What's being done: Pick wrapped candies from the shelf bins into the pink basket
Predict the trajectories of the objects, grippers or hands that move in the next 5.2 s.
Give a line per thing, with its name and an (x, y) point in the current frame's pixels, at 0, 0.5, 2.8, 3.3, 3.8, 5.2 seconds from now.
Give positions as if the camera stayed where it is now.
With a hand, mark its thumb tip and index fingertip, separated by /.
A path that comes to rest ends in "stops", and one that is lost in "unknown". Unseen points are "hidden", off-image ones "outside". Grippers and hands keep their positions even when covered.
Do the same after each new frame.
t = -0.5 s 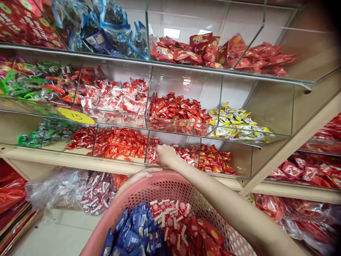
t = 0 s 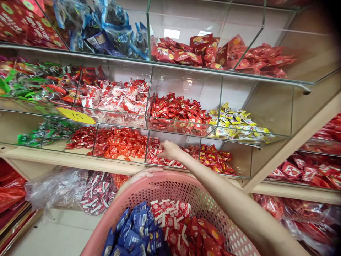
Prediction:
handful of red-and-white wrapped candies: hidden hidden (171, 158) (175, 158) (165, 194) hidden
right hand: (159, 156)/(161, 153) (159, 162)/(159, 153) (169, 165)/(168, 156) (171, 163)/(173, 160) (169, 200)/(166, 194) unknown

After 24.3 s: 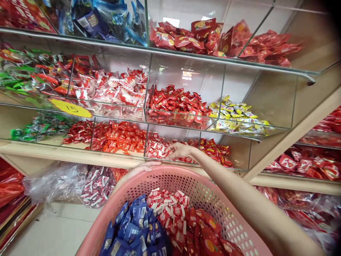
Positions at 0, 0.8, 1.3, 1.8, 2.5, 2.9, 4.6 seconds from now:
handful of red-and-white wrapped candies: hidden hidden hidden (174, 152) (169, 186) (168, 189) hidden
right hand: (165, 161)/(167, 156) (161, 159)/(168, 154) (168, 160)/(168, 157) (166, 160)/(171, 155) (167, 191)/(164, 187) (167, 192)/(165, 189) (172, 194)/(173, 191)

